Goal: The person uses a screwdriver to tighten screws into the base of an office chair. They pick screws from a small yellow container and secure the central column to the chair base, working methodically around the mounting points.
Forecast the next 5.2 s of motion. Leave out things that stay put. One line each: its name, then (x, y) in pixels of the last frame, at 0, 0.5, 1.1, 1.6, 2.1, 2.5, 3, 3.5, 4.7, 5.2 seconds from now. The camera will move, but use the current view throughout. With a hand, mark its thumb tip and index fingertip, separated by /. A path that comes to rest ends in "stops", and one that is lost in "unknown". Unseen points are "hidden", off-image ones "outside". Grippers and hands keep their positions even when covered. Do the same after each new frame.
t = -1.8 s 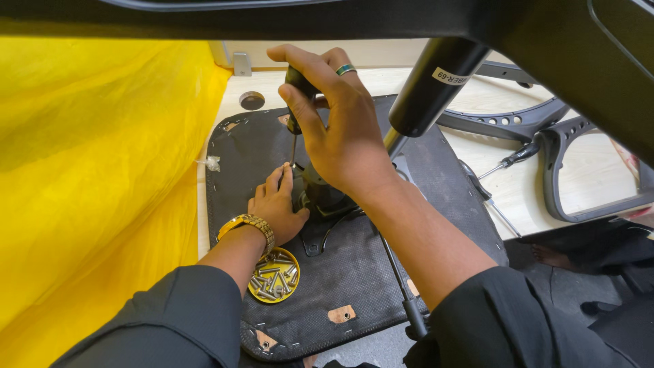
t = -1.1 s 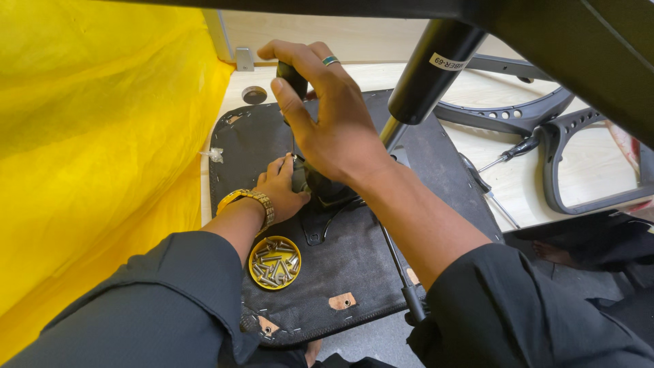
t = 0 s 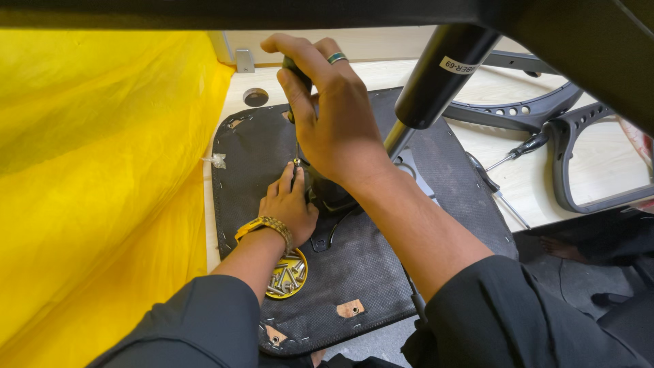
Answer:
left hand: (311, 207)/(297, 168) (314, 207)/(298, 168) (323, 252)/(306, 178) (321, 242)/(306, 178) stops
right hand: (284, 70)/(268, 42) (298, 76)/(288, 38) (288, 78)/(279, 43) (293, 71)/(284, 30) (297, 77)/(291, 32) (289, 83)/(285, 53) (289, 82)/(274, 35) (285, 78)/(267, 43) (283, 84)/(270, 36) (281, 79)/(273, 37)

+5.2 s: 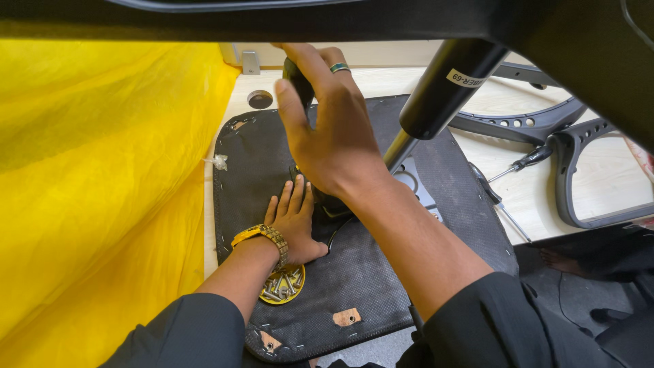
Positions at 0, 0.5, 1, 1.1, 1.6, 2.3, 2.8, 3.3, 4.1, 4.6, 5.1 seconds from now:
black-handled screwdriver: (297, 106) (307, 110) (295, 108) (294, 107) (299, 106) (288, 101) (288, 107) (309, 116) (307, 121) (297, 112) (292, 109)
right hand: (288, 87)/(281, 45) (307, 90)/(297, 45) (285, 97)/(277, 47) (282, 100)/(270, 52) (287, 86)/(281, 56) (280, 84)/(270, 47) (282, 86)/(270, 46) (303, 105)/(297, 58) (300, 99)/(291, 53) (284, 97)/(271, 29) (286, 93)/(274, 39)

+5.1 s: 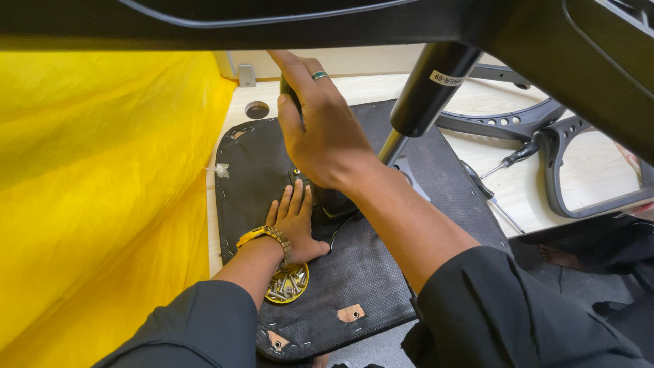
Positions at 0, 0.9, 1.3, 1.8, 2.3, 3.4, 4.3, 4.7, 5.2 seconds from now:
black-handled screwdriver: (291, 112) (298, 115) (301, 114) (304, 116) (304, 114) (298, 106) (298, 107) (298, 106) (306, 110)
right hand: (285, 98)/(274, 49) (295, 92)/(277, 57) (295, 92)/(285, 51) (302, 91)/(286, 48) (300, 86)/(289, 52) (295, 98)/(288, 75) (296, 93)/(293, 75) (292, 93)/(296, 80) (301, 88)/(300, 76)

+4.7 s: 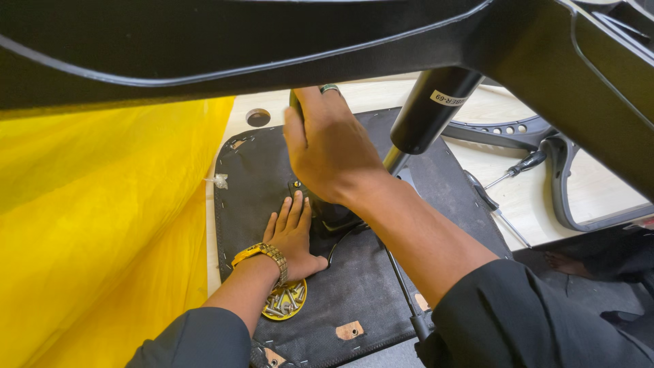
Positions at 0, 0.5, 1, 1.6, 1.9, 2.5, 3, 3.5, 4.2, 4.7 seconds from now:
black-handled screwdriver: (296, 126) (305, 130) (296, 131) (302, 130) (302, 132) (293, 127) (293, 122) (303, 126) (310, 128) (302, 129)
right hand: (290, 113)/(295, 99) (299, 108)/(298, 95) (290, 109)/(278, 92) (300, 126)/(292, 91) (293, 124)/(283, 99) (289, 113)/(289, 113) (286, 103)/(285, 99) (295, 98)/(294, 90) (311, 101)/(310, 91) (300, 110)/(299, 108)

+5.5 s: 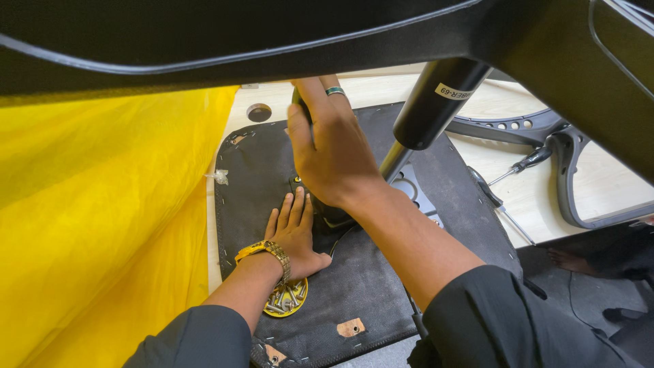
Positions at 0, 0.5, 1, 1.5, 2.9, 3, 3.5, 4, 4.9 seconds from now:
black-handled screwdriver: (298, 125) (301, 126) (304, 126) (301, 125) (312, 127) (312, 128) (301, 126) (295, 123) (296, 122)
right hand: (294, 109)/(290, 87) (297, 105)/(299, 100) (300, 111)/(299, 99) (290, 111)/(295, 101) (308, 109)/(314, 89) (302, 111)/(312, 89) (289, 110)/(291, 82) (291, 108)/(291, 90) (288, 104)/(291, 81)

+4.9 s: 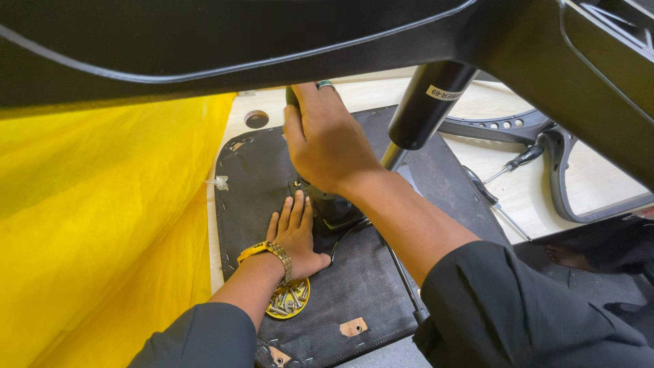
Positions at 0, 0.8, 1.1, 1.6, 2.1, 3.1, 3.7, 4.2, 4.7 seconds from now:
black-handled screwdriver: (294, 126) (302, 129) (298, 128) (290, 128) (299, 129) (314, 135) (311, 135) (302, 135) (304, 130)
left hand: (328, 260)/(305, 197) (328, 259)/(305, 196) (328, 259)/(305, 196) (328, 259)/(305, 195) (327, 258)/(304, 196) (318, 248)/(308, 201) (318, 244)/(300, 197) (316, 220)/(293, 185) (314, 225)/(292, 184)
right hand: (286, 109)/(288, 86) (296, 113)/(299, 91) (296, 110)/(295, 91) (276, 117)/(278, 96) (287, 117)/(290, 94) (313, 111)/(301, 74) (314, 112)/(295, 60) (301, 112)/(287, 83) (295, 113)/(300, 87)

